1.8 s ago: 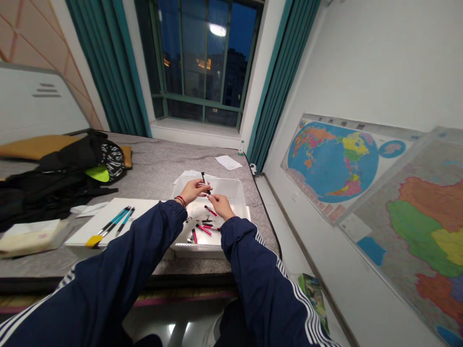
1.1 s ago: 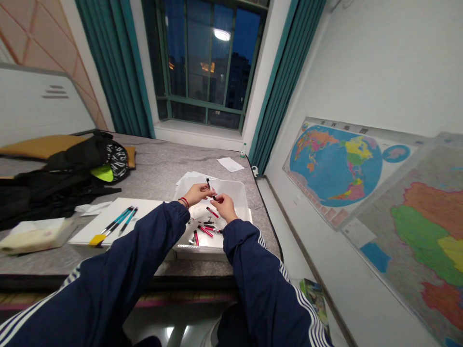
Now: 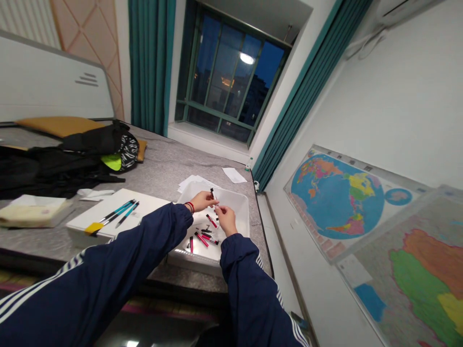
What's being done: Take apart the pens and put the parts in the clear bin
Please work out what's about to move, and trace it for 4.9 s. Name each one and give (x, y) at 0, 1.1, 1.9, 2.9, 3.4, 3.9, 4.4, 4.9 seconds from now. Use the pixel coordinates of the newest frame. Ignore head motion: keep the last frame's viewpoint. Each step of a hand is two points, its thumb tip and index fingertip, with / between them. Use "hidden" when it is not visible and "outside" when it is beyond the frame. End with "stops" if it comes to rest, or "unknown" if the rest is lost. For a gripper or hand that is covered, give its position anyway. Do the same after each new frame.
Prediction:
clear pen with black ends: (213, 199) (214, 198) (203, 187) (206, 188) (209, 189) (217, 206) (212, 204) (214, 209)
left hand: (220, 204)/(217, 203) (221, 202)/(216, 201) (210, 185)/(207, 185) (214, 190)/(211, 190) (217, 191)/(213, 192) (215, 215)/(214, 212) (213, 209)/(218, 204) (214, 218)/(220, 211)
right hand: (217, 208)/(216, 209) (212, 214)/(215, 212) (213, 214)/(213, 209) (217, 211)/(219, 207) (209, 221)/(213, 217) (223, 204)/(221, 208) (223, 207)/(221, 211) (216, 212)/(215, 214)

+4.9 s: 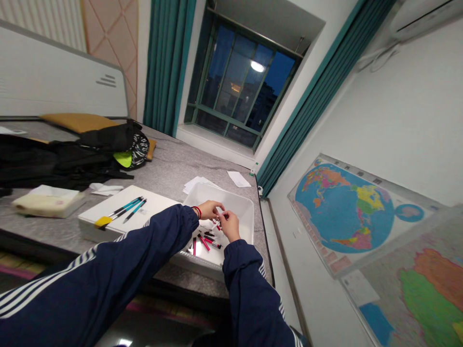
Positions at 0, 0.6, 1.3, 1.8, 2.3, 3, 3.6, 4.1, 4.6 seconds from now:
blue pen with black grip: (135, 210) (135, 210) (135, 210) (135, 210) (140, 205) (226, 202) (222, 205) (221, 208) (219, 205)
left hand: (218, 220)/(224, 214) (215, 220)/(219, 215) (217, 211)/(218, 213) (208, 197)/(209, 199) (143, 208)/(140, 205) (223, 204)/(225, 202) (220, 210)/(222, 206) (220, 208)/(216, 212) (221, 208)/(218, 207)
right hand: (220, 215)/(219, 217) (222, 215)/(221, 219) (223, 212)/(222, 212) (214, 219)/(214, 222) (217, 218)/(216, 220) (229, 198)/(222, 206) (231, 200)/(225, 210) (226, 204)/(222, 211) (227, 203)/(224, 206)

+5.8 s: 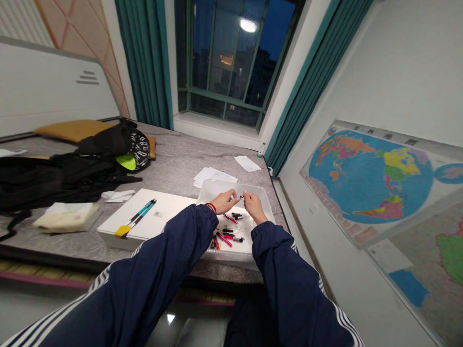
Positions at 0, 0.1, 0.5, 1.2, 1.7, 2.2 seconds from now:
blue pen with black grip: (237, 198) (238, 197) (232, 195) (233, 191) stops
left hand: (240, 199)/(237, 199) (240, 200)/(237, 200) (233, 193)/(234, 200) (233, 183)/(235, 183) (239, 187)/(235, 186) (236, 186)/(233, 186)
right hand: (243, 190)/(242, 201) (244, 191)/(241, 200) (242, 198)/(240, 197) (229, 207)/(231, 210) (229, 207)/(236, 207) (233, 204)/(235, 206)

